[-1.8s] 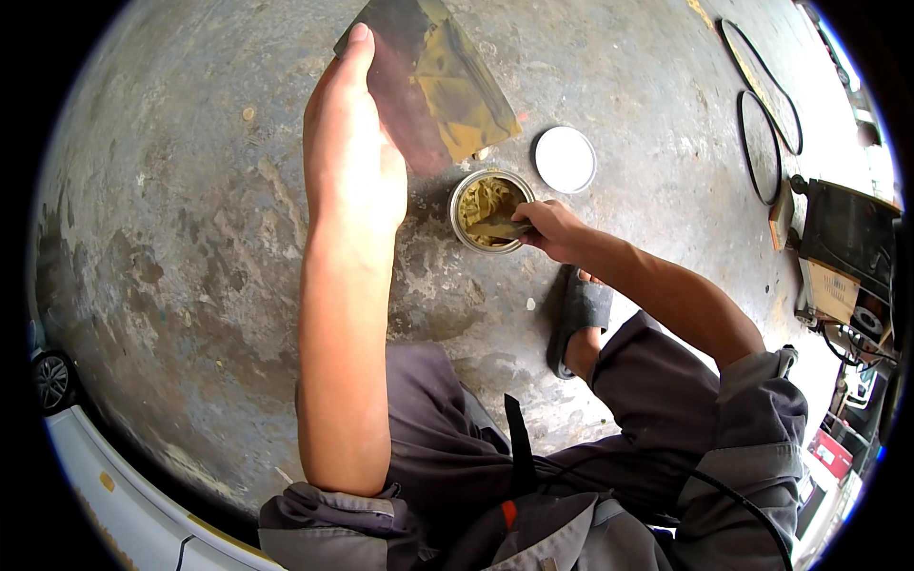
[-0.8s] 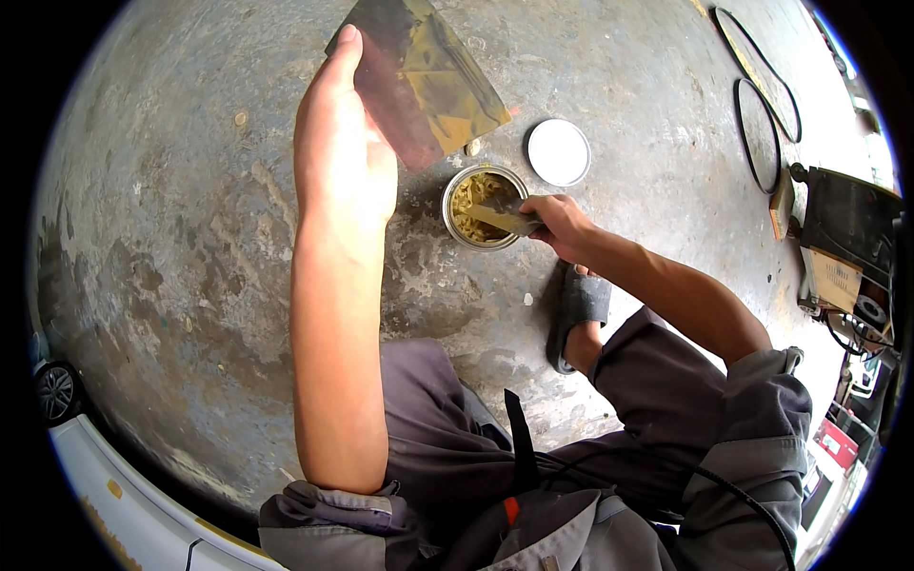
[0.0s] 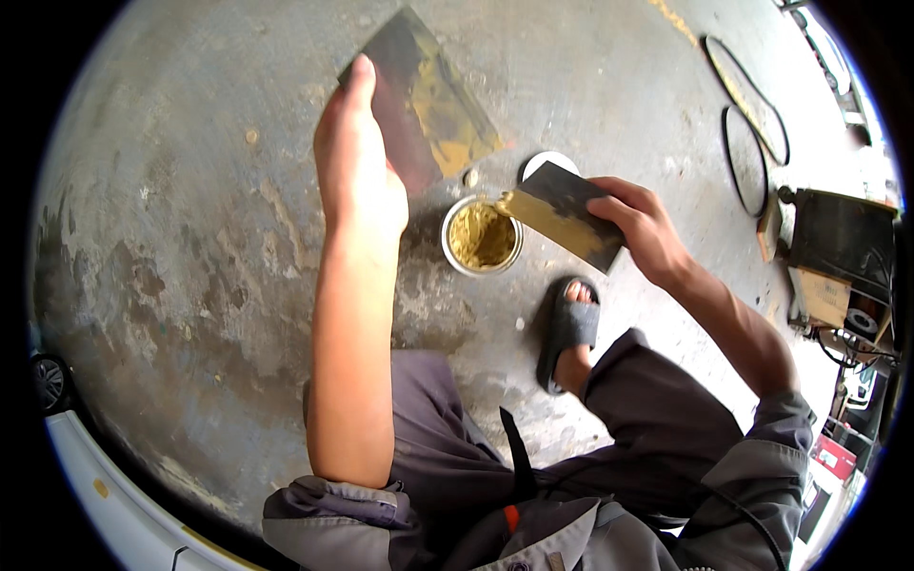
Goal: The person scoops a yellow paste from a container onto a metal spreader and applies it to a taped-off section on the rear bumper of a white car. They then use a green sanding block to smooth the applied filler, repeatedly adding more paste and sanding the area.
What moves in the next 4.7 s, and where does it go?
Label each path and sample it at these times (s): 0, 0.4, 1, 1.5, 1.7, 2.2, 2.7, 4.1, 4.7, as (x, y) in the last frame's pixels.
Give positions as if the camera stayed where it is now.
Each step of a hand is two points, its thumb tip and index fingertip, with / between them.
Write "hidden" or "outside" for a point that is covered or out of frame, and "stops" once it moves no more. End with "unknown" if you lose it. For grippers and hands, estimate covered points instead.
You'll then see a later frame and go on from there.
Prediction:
wide metal palette blade with filler smears: (420, 103) (488, 83) (438, 67) (402, 66) (406, 65) (419, 61) (612, 201) (601, 171) (368, 142)
metal spreader with yellow-coated edge: (567, 214) (668, 156) (608, 163) (589, 115) (613, 96) (582, 139) (600, 58) (579, 67) (322, 48)
left hand: (357, 67)/(370, 67) (431, 23)/(458, 53) (348, 32)/(396, 52) (293, 78)/(344, 72) (295, 76)/(346, 80) (308, 61)/(363, 72) (600, 122)/(600, 110) (574, 109)/(577, 126) (282, 117)/(317, 96)
right hand: (598, 205)/(582, 198) (737, 199)/(751, 183) (626, 220)/(614, 202) (626, 168)/(602, 113) (644, 182)/(636, 119) (616, 182)/(606, 134) (624, 98)/(609, 94) (615, 131)/(586, 119) (571, 204)/(577, 204)

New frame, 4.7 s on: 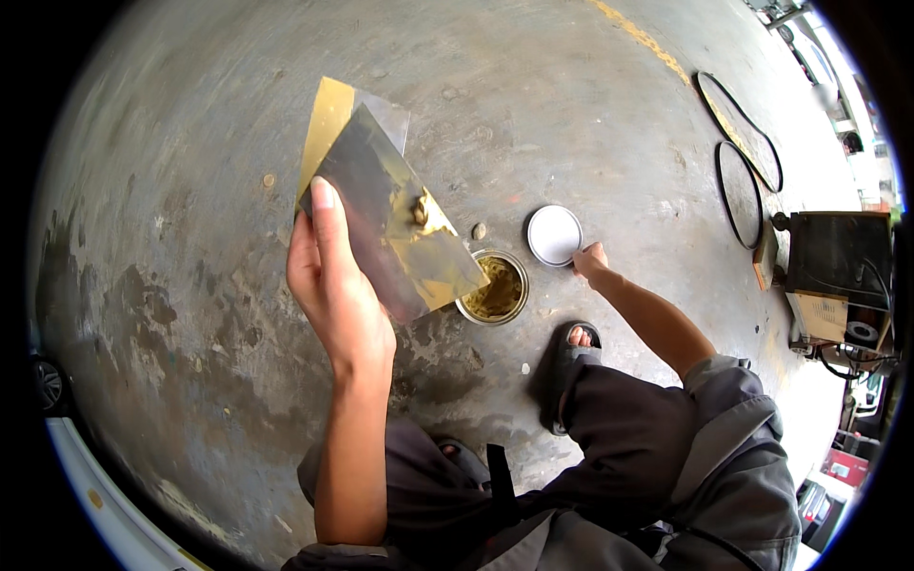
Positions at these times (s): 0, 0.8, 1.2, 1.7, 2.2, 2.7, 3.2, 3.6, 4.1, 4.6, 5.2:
wide metal palette blade with filler smears: (391, 217) (453, 174) (461, 151) (480, 175) (622, 318) hidden hidden hidden hidden hidden hidden
metal spreader with yellow-coated edge: (350, 128) (396, 81) (394, 73) (424, 108) (579, 244) hidden hidden hidden hidden hidden hidden
round white can lid: (554, 236) (490, 282) stops
left hand: (318, 193)/(345, 170) (373, 139)/(407, 128) (393, 123)/(421, 123) (426, 132)/(445, 129) (591, 294)/(584, 275) unknown
right hand: (575, 255)/(582, 255) (537, 303)/(543, 294) (524, 316)/(515, 296) (524, 294)/(527, 283) (596, 346)/(618, 341) unknown

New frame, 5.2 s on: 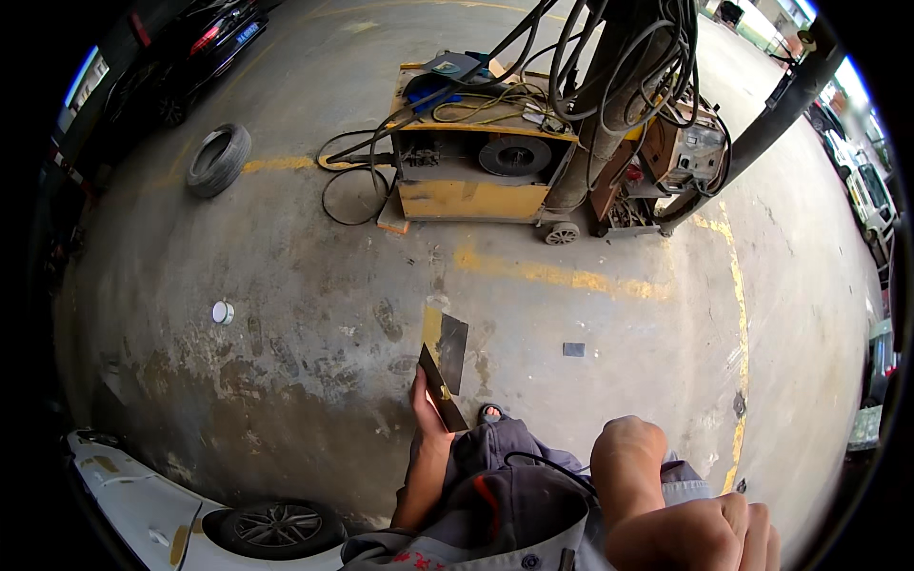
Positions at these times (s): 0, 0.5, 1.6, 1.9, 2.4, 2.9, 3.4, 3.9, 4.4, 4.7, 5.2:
wide metal palette blade with filler smears: (441, 391) (372, 312) (424, 338) (489, 420) (626, 551) (673, 566) (672, 568) (671, 555) (652, 542) outside outside
metal spreader with yellow-coated edge: (446, 344) (369, 274) (390, 326) (444, 427) outside outside outside outside (607, 559) outside outside
green rubber spreader block: hidden (433, 22) (436, 64) (373, 199) (656, 506) (690, 529) (693, 532) (663, 531) (642, 560) outside outside
left hand: (420, 371)/(433, 352) (350, 298)/(361, 284) (410, 352)/(402, 340) (482, 448)/(465, 430) outside/(620, 570) outside/(675, 566) outside outside (630, 558)/(634, 553) outside outside
right hand: (676, 482)/(663, 477) (437, 109)/(440, 109) (426, 57)/(427, 57) (360, 191)/(352, 199) (632, 484)/(650, 508) (669, 505)/(684, 520) (673, 507)/(685, 522) (653, 523)/(639, 545) (619, 545)/(603, 554) (514, 569)/(506, 570) outside/(429, 564)

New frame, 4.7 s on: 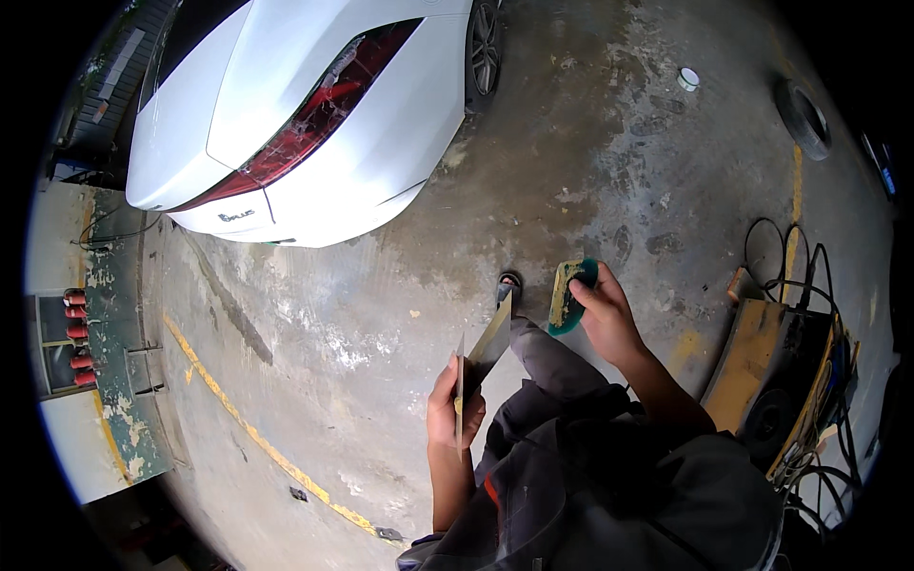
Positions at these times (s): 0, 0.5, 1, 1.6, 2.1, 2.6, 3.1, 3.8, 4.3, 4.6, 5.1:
wide metal palette blade with filler smears: (460, 391) (371, 284) (414, 262) (419, 244) (424, 243) stops
metal spreader with yellow-coated edge: (490, 343) (398, 264) (436, 260) (439, 243) (443, 243) stops
green rubber spreader block: (571, 294) (467, 190) (475, 157) (464, 129) (468, 126) (466, 134) (458, 144) (472, 155) (469, 142) (472, 144) (480, 149)
left hand: (452, 363)/(459, 376) (373, 263)/(384, 273) (421, 251)/(426, 258) (428, 234)/(427, 244) (431, 235)/(432, 244) stops
right hand: (579, 285)/(573, 272) (465, 183)/(473, 181) (474, 154)/(479, 152) (463, 128)/(465, 124) (468, 127)/(468, 123) (466, 136)/(466, 128) (461, 149)/(460, 131) (471, 143)/(468, 142) (460, 129)/(459, 128) (464, 131)/(463, 131) (473, 136)/(472, 135)

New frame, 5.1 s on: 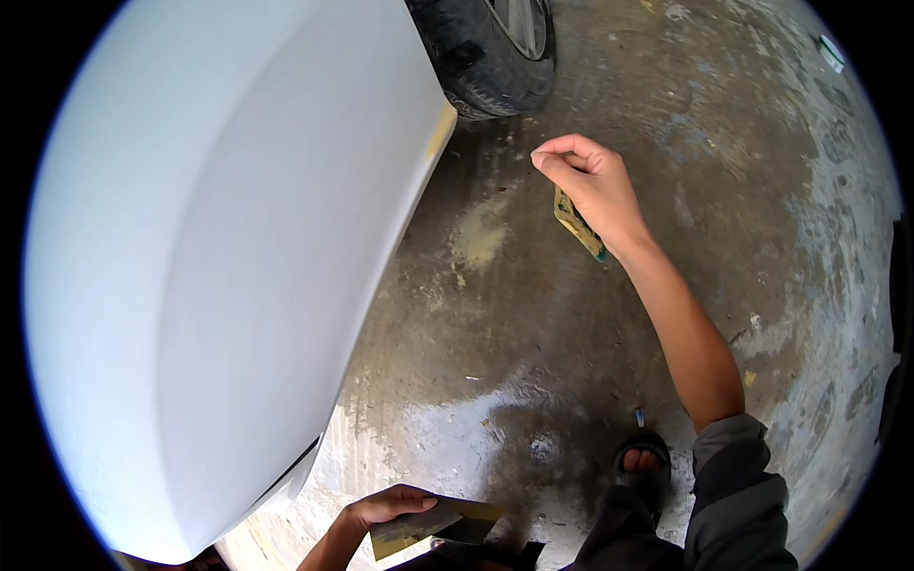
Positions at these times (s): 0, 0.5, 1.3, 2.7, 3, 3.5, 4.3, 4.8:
wide metal palette blade with filler smears: (411, 530) (417, 529) (417, 526) (383, 549) (401, 554) (404, 552) (415, 548) (415, 541)
metal spreader with yellow-coated edge: (471, 520) (477, 519) (481, 515) (442, 539) (460, 546) (465, 542) (476, 534) (476, 529)
green rubber spreader block: (578, 223) (523, 175) (561, 140) (799, 243) (806, 237) (705, 311) (667, 352) (576, 232)
left hand: (433, 506)/(442, 511) (438, 503)/(447, 509) (440, 500)/(450, 508) (404, 519)/(413, 523) (420, 532)/(428, 533) (424, 530)/(432, 534) (435, 522)/(444, 527) (437, 516)/(448, 522)
right hand: (543, 165)/(538, 159) (482, 135)/(478, 122) (531, 81)/(524, 79) (770, 191)/(770, 196) (779, 204)/(783, 190) (683, 239)/(672, 280) (657, 322)/(643, 323) (588, 229)/(581, 208)

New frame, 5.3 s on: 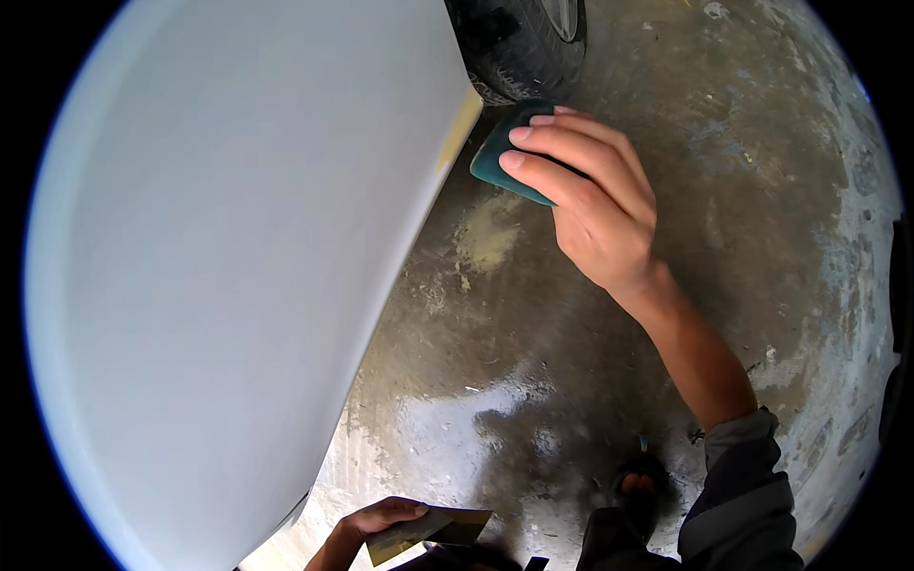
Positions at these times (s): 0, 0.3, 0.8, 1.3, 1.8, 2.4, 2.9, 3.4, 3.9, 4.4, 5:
green rubber spreader block: (517, 151) (471, 128) (500, 150) (485, 105) (533, 133) (518, 117) (489, 104) (505, 118) (511, 159) (535, 186) (491, 108)
left hand: (424, 510)/(435, 520) (425, 505)/(435, 513) (423, 499)/(434, 508) stops
right hand: (527, 174)/(516, 156) (474, 157)/(466, 145) (487, 187)/(480, 178) (493, 127)/(478, 112) (528, 153)/(514, 142) (519, 142)/(504, 129) (500, 123)/(479, 107) (501, 147)/(486, 132) (493, 198)/(485, 190) (520, 221)/(510, 208) (502, 123)/(474, 104)

